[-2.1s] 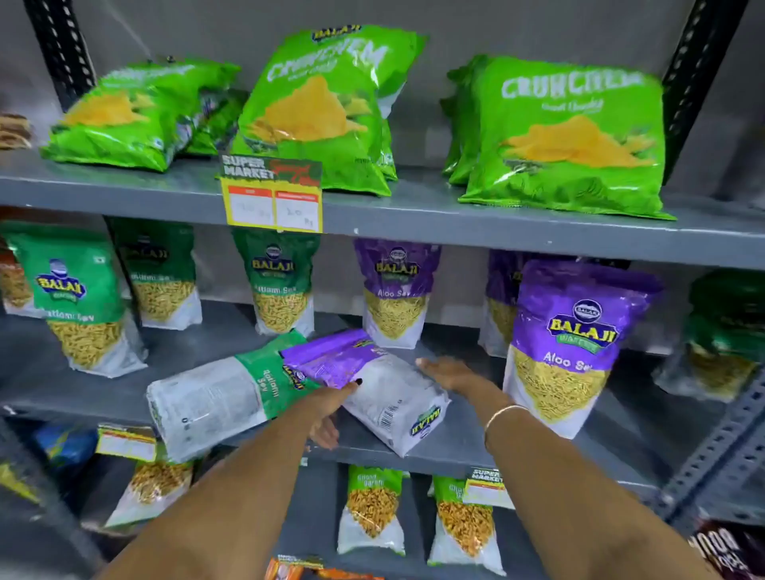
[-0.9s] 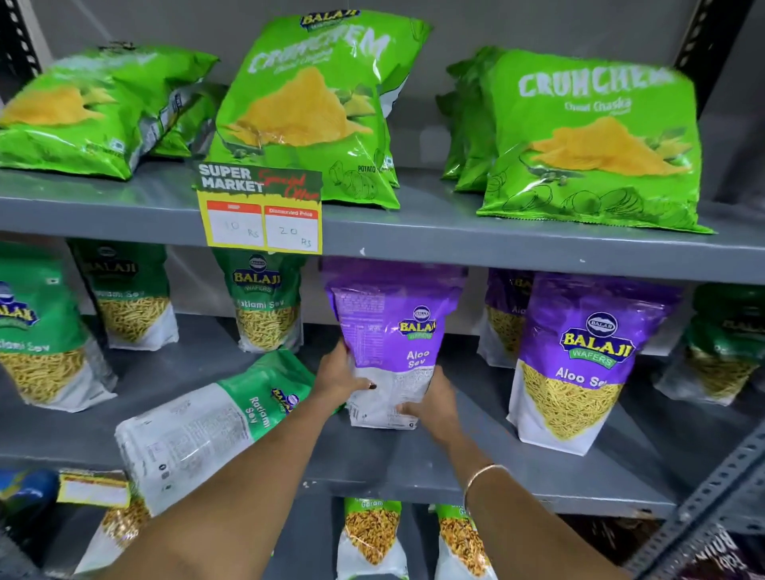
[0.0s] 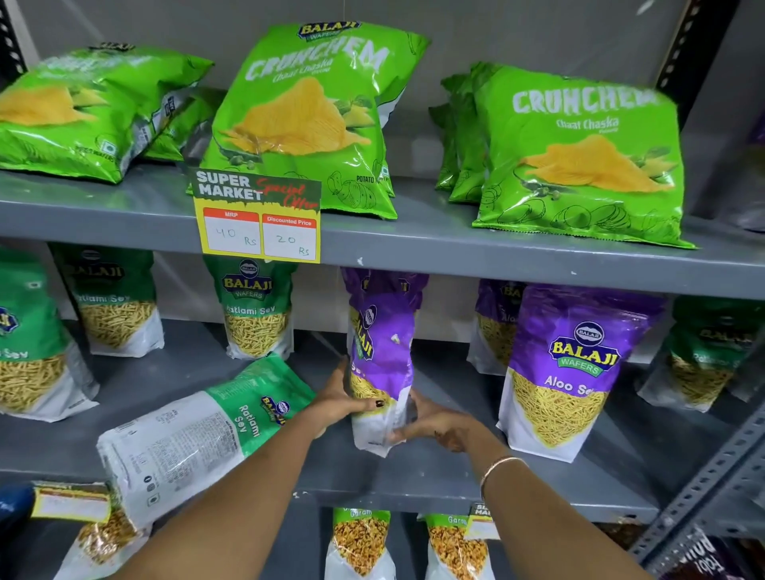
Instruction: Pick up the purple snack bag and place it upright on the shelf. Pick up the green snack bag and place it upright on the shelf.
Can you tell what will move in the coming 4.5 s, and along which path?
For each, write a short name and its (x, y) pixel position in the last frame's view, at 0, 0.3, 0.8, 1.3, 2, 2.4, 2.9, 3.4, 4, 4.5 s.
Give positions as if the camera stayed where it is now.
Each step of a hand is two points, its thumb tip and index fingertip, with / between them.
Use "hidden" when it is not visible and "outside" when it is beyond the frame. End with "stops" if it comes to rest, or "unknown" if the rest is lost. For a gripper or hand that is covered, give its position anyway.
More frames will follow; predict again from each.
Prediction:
green Ratlami Sev snack bag: (206, 437) (206, 437) (206, 437) (219, 435) (165, 407) (196, 339) (190, 336) (200, 351) (200, 344) (213, 341)
left hand: (379, 411)/(350, 363) (380, 419)/(349, 370) (359, 406)/(342, 378) (252, 383)/(242, 369) (160, 419)/(163, 411) (190, 383)/(185, 358) (158, 396)/(171, 382) (183, 407)/(194, 364) (177, 403)/(188, 358) (197, 393)/(179, 369)
right hand: (383, 443)/(386, 397) (385, 434)/(397, 393) (392, 421)/(397, 381) (340, 428)/(355, 453) (207, 397)/(218, 387) (218, 362)/(243, 338) (218, 349)/(256, 370) (228, 389)/(235, 364) (208, 400)/(236, 369) (220, 400)/(254, 356)

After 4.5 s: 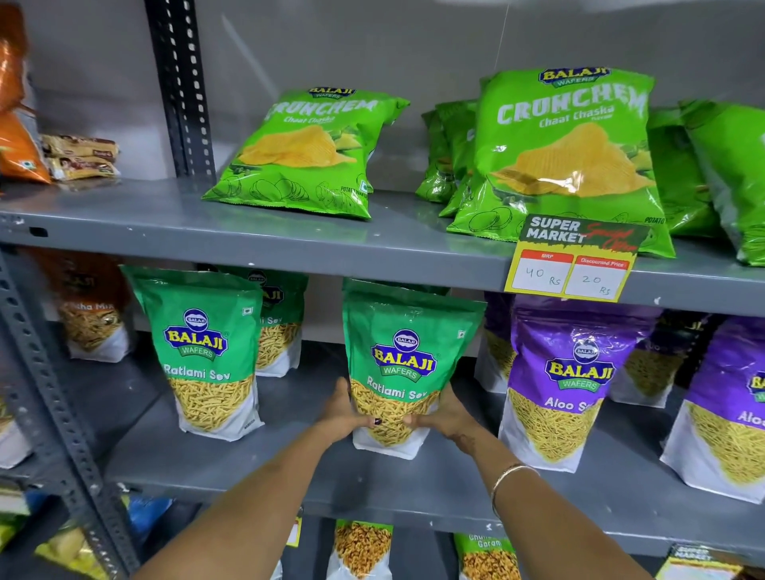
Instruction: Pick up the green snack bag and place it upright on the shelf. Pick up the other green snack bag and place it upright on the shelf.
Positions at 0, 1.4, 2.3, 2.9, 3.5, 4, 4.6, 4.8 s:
green Ratlami Sev snack bag: (400, 367) (399, 364) (399, 364) (399, 364) (399, 378) (398, 398) stops
green Ratlami Sev snack bag: (203, 352) (210, 365) (205, 380) (186, 382) stops
left hand: (374, 418)/(354, 393) (187, 436)/(178, 406) (176, 465)/(162, 418) (314, 454)/(305, 435) (376, 453)/(353, 426) (375, 477)/(351, 445) (376, 485)/(350, 449) (362, 505)/(334, 490)
right hand: (402, 425)/(416, 381) (209, 434)/(246, 405) (196, 450)/(236, 420) (381, 443)/(433, 426) (402, 458)/(418, 422) (399, 479)/(425, 432) (400, 479)/(425, 435) (414, 479)/(449, 444)

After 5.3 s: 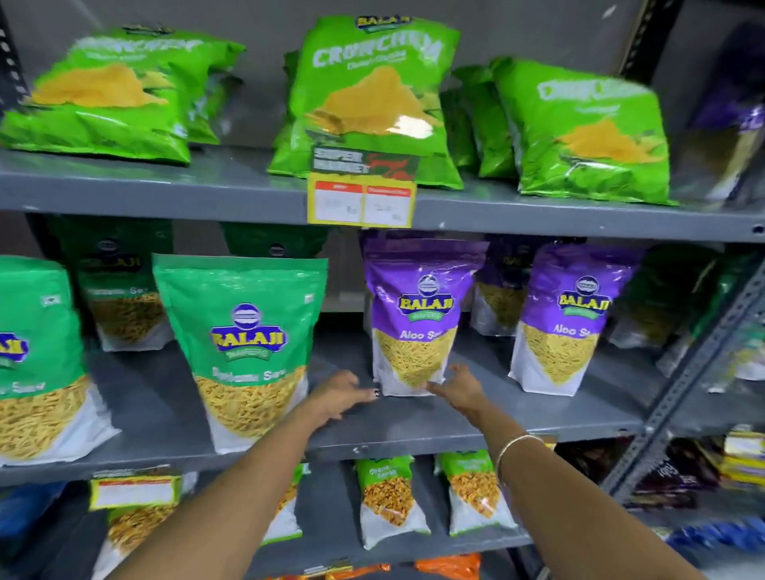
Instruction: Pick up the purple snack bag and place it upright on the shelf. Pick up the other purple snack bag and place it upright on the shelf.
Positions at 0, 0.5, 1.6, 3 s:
purple Aloo Sev snack bag: (421, 316) (423, 325) (437, 346) (438, 347)
purple Aloo Sev snack bag: (571, 318) (571, 318) (571, 318) (573, 339)
left hand: (377, 393)/(355, 380) (407, 385)/(398, 377) (415, 424)/(381, 422) (576, 398)/(545, 381)
right hand: (421, 383)/(448, 366) (426, 392)/(435, 365) (453, 410)/(467, 374) (606, 400)/(587, 368)

